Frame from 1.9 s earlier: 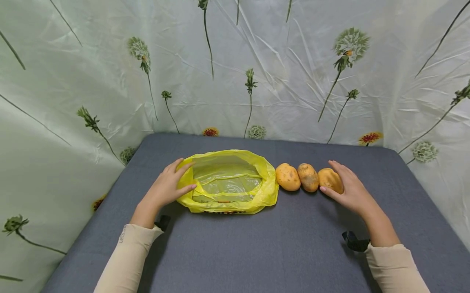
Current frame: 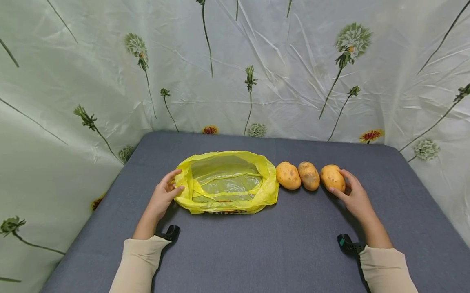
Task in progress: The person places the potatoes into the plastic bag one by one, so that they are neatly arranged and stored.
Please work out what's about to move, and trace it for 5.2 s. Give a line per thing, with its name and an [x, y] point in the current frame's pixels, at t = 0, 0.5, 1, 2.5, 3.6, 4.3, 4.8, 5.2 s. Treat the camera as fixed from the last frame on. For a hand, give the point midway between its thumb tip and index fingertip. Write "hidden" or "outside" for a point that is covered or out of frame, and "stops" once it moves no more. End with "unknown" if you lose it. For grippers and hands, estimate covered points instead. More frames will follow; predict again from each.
yellow potato: [333, 178] [334, 173] [322, 166] [254, 163] [211, 177] [203, 183] stops
right hand: [335, 180] [335, 174] [326, 169] [254, 166] [209, 179] [199, 184] [201, 182] [206, 178]

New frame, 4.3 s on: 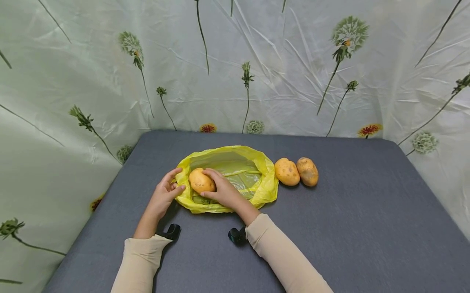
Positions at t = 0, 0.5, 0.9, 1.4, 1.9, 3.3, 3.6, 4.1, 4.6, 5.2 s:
right hand: [198, 183] [199, 180] [204, 177] [218, 174] [235, 171] [292, 162] [300, 162] [312, 165] stops

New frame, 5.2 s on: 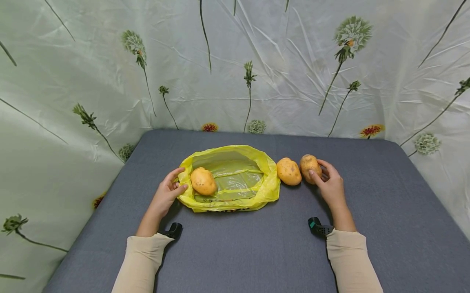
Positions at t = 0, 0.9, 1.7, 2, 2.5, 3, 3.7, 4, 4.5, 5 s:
brown-patched potato: [311, 168] [308, 162] [292, 159] [283, 161] [265, 161] [248, 163] [229, 170] [223, 174] stops
right hand: [313, 166] [312, 162] [294, 161] [285, 162] [266, 163] [247, 164] [227, 169] [221, 172] stops

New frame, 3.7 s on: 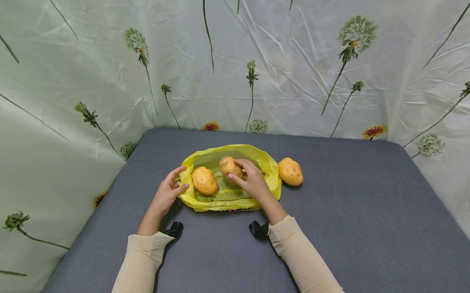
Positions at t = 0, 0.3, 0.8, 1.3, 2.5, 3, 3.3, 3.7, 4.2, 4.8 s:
right hand: [229, 169] [223, 172] [222, 172] [222, 173] [236, 167] [252, 163] [268, 162] [281, 163] [291, 163] [292, 167]

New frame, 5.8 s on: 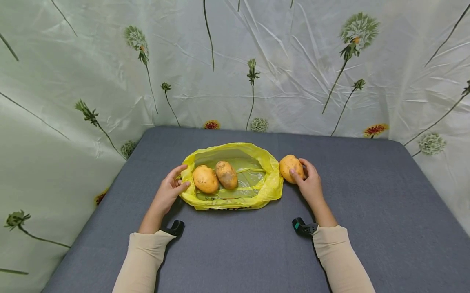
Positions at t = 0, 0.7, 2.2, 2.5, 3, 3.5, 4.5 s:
yellow potato: [292, 169] [296, 164] [272, 162] [267, 164] [258, 165] [251, 170] [250, 173]
right hand: [295, 165] [300, 161] [274, 161] [268, 163] [258, 163] [249, 167] [247, 169]

